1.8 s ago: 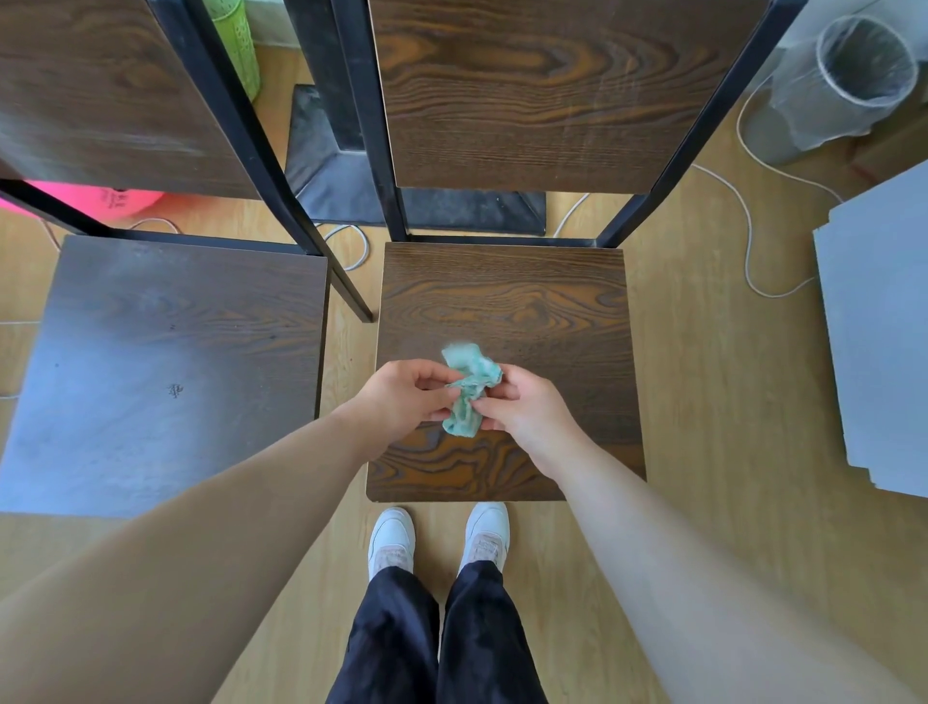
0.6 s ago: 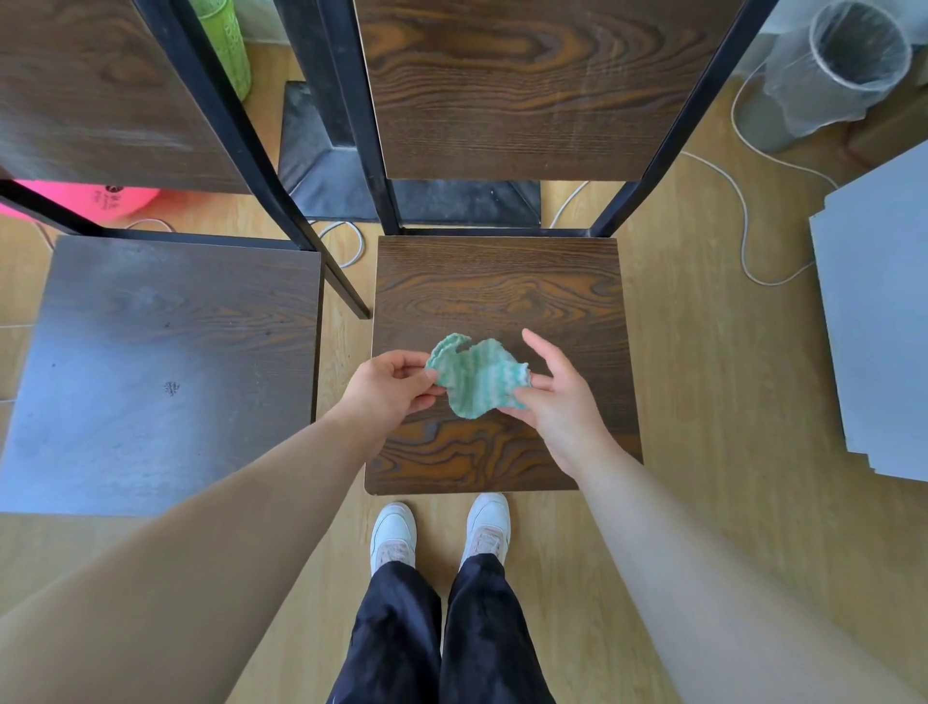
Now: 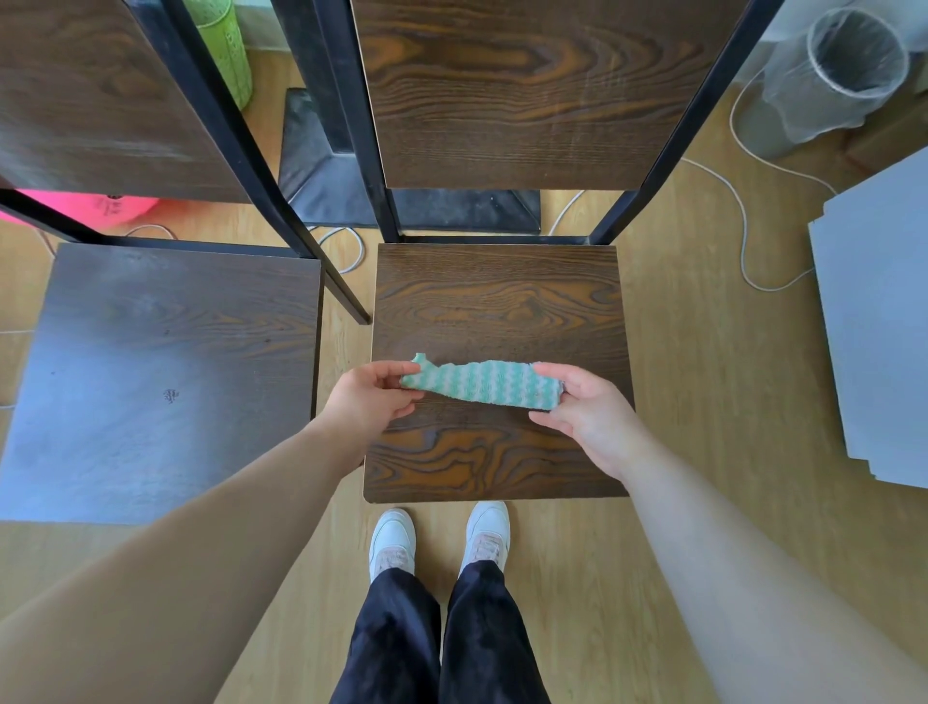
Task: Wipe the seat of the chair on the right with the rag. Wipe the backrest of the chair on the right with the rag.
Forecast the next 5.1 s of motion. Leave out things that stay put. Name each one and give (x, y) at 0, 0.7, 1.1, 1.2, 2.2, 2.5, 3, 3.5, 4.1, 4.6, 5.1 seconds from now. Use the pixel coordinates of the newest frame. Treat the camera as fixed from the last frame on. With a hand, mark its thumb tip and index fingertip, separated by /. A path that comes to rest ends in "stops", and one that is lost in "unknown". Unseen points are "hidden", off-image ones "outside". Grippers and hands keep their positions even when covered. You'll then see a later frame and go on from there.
teal and white striped rag: (486, 383) (486, 372) (488, 376) (488, 370) (476, 367) (467, 374) (475, 386) (483, 383) (525, 359) (629, 264) (808, 28)
left hand: (413, 399)/(418, 372) (408, 376)/(415, 363) (413, 368)/(419, 365) (414, 365)/(420, 363) (439, 360)/(444, 362) (456, 363)/(463, 363) (422, 335)/(472, 371) (422, 323)/(472, 357) (448, 300)/(483, 337) (442, 266)/(429, 285) (391, 314)/(377, 297)
right hand: (542, 416)/(532, 369) (559, 367)/(551, 359) (566, 359)/(561, 355) (567, 356)/(559, 353) (519, 355)/(513, 350) (484, 368)/(480, 357) (477, 379)/(477, 364) (498, 372)/(491, 360) (545, 350)/(535, 340) (668, 250)/(660, 240) outside

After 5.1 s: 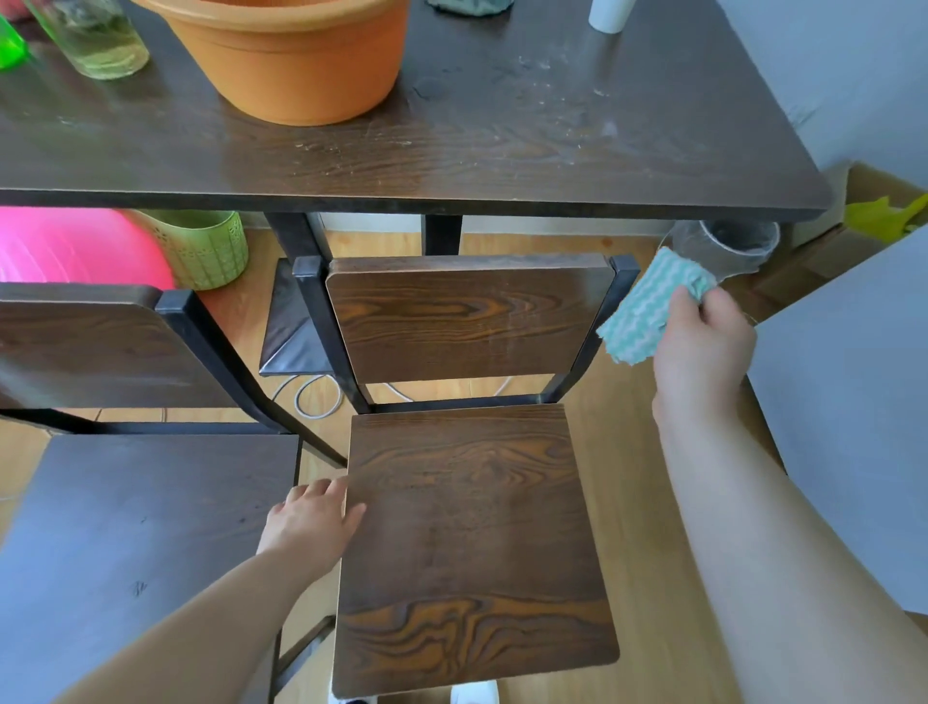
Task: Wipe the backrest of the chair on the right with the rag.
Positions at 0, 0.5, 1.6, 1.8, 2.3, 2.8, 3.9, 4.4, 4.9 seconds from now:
teal and white striped rag: (651, 306) (523, 267) (532, 268) (657, 267) (553, 241) (365, 252) (329, 317) (366, 402) (369, 422)
left hand: (361, 498)/(349, 477) (331, 497)/(329, 462) (325, 496)/(330, 459) (309, 536)/(306, 496) (335, 470)/(334, 436) (313, 520)/(303, 517) (313, 498)/(316, 463) (315, 510)/(311, 502) (325, 508)/(318, 498)
right hand: (689, 287)/(673, 286) (532, 256)/(535, 248) (564, 239)/(565, 233) (680, 249)/(681, 255) (542, 255)/(546, 237) (364, 245)/(373, 229) (329, 348)/(309, 325) (373, 426)/(353, 415) (361, 440)/(352, 426)

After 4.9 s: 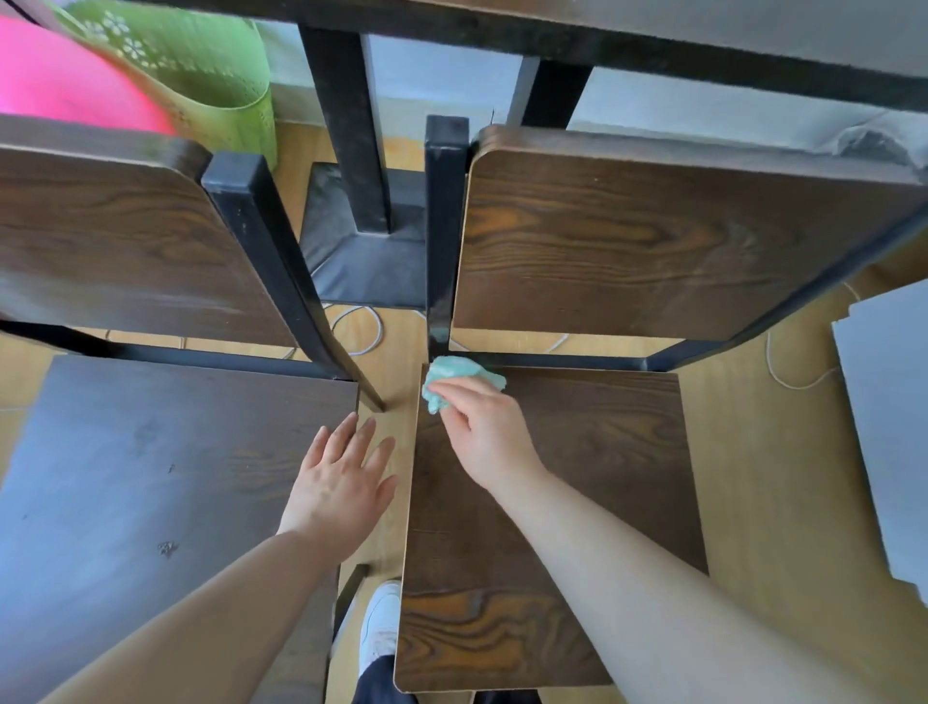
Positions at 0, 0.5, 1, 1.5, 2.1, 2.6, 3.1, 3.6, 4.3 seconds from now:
teal and white striped rag: (455, 379) (593, 123) (536, 287) (539, 327) (827, 130) (755, 186) (674, 247) (600, 348) (754, 225)
left hand: (391, 477)/(377, 459) (395, 460)/(385, 434) (401, 493)/(382, 489) (449, 506)/(442, 443) (468, 525)/(454, 438) (473, 536)/(451, 439) (482, 524)/(459, 439) stops
right hand: (446, 401)/(433, 382) (569, 183)/(558, 127) (531, 328)/(508, 305) (540, 365)/(516, 348) (795, 194)/(797, 135) (733, 215)/(759, 171) (679, 280)/(665, 259) (608, 378)/(590, 367) (752, 256)/(739, 240)

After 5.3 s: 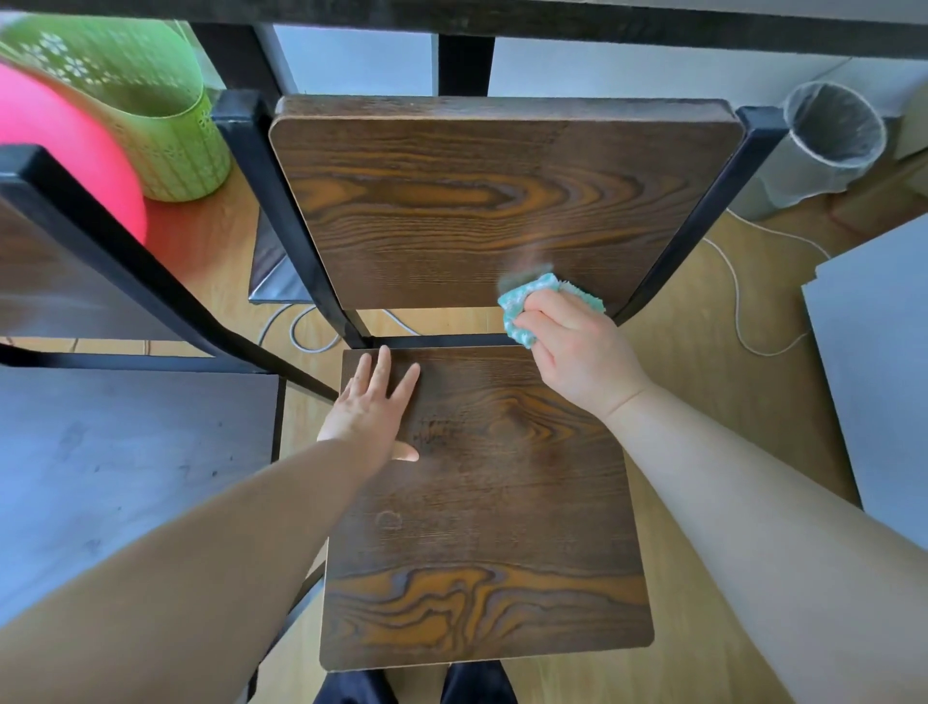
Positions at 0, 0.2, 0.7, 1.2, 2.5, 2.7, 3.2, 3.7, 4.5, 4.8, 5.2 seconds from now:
teal and white striped rag: (538, 302) (537, 300) (594, 287) (619, 225) (748, 191) (782, 110) (659, 265) (597, 335) (547, 382) (616, 343) (566, 355)
right hand: (538, 336)/(523, 322) (535, 340)/(523, 323) (608, 319)/(586, 303) (630, 252)/(613, 242) (749, 232)/(733, 215) (768, 140)/(764, 139) (666, 287)/(652, 284) (603, 361)/(594, 348) (548, 407)/(536, 391) (622, 361)/(614, 343) (571, 358)/(573, 343)

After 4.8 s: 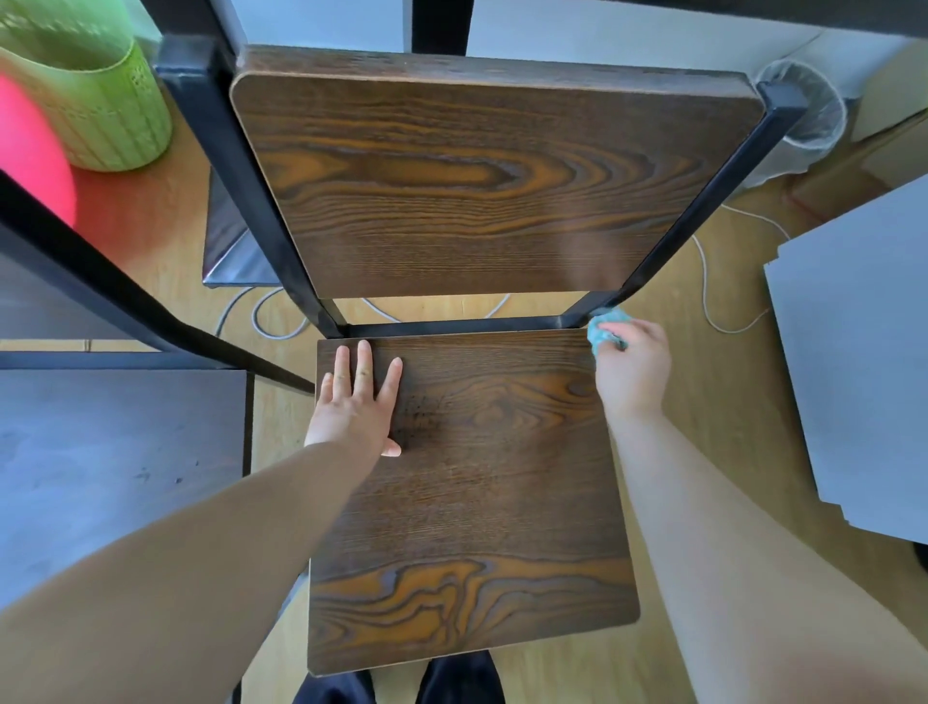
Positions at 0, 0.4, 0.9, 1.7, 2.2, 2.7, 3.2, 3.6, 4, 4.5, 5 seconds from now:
teal and white striped rag: (605, 328) (553, 341) (480, 339) (371, 425) (349, 597) (441, 536) (483, 428) (473, 410) (470, 415) (484, 418) (479, 421)
left hand: (397, 443)/(390, 353) (395, 441)/(391, 352) (384, 430)/(371, 358) (303, 456)/(282, 394) (301, 486)/(291, 432) (373, 480)/(365, 431) (458, 454)/(453, 400) (463, 440)/(462, 420) (451, 428)/(460, 411) (428, 465)/(468, 410) (430, 455)/(468, 400)
right hand: (610, 347)/(602, 328) (559, 344)/(560, 329) (483, 347)/(482, 327) (376, 442)/(351, 435) (368, 621)/(329, 635) (455, 531)/(437, 515) (502, 420)/(486, 396) (500, 400)/(485, 381) (496, 443)/(482, 422) (469, 435)/(501, 406) (479, 428)/(493, 396)

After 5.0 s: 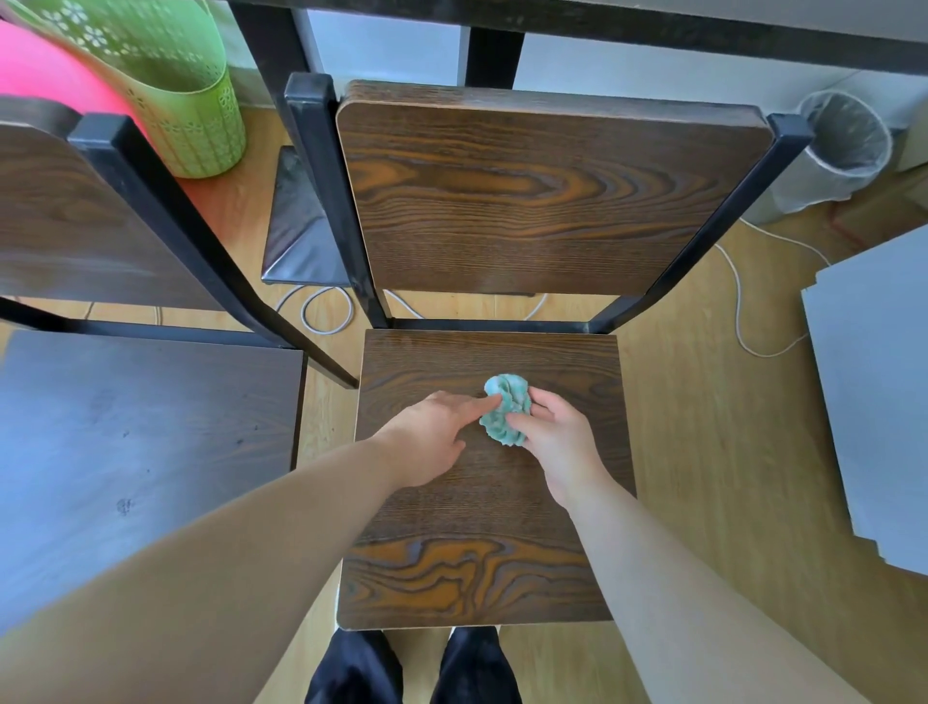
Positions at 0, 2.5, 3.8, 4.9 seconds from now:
teal and white striped rag: (506, 408) (495, 322) (421, 319) (559, 326)
left hand: (460, 435)/(498, 389) (403, 468)/(410, 379) stops
right hand: (506, 414)/(520, 388) (496, 325)/(482, 321) (426, 311)/(426, 314) (569, 326)/(573, 332)

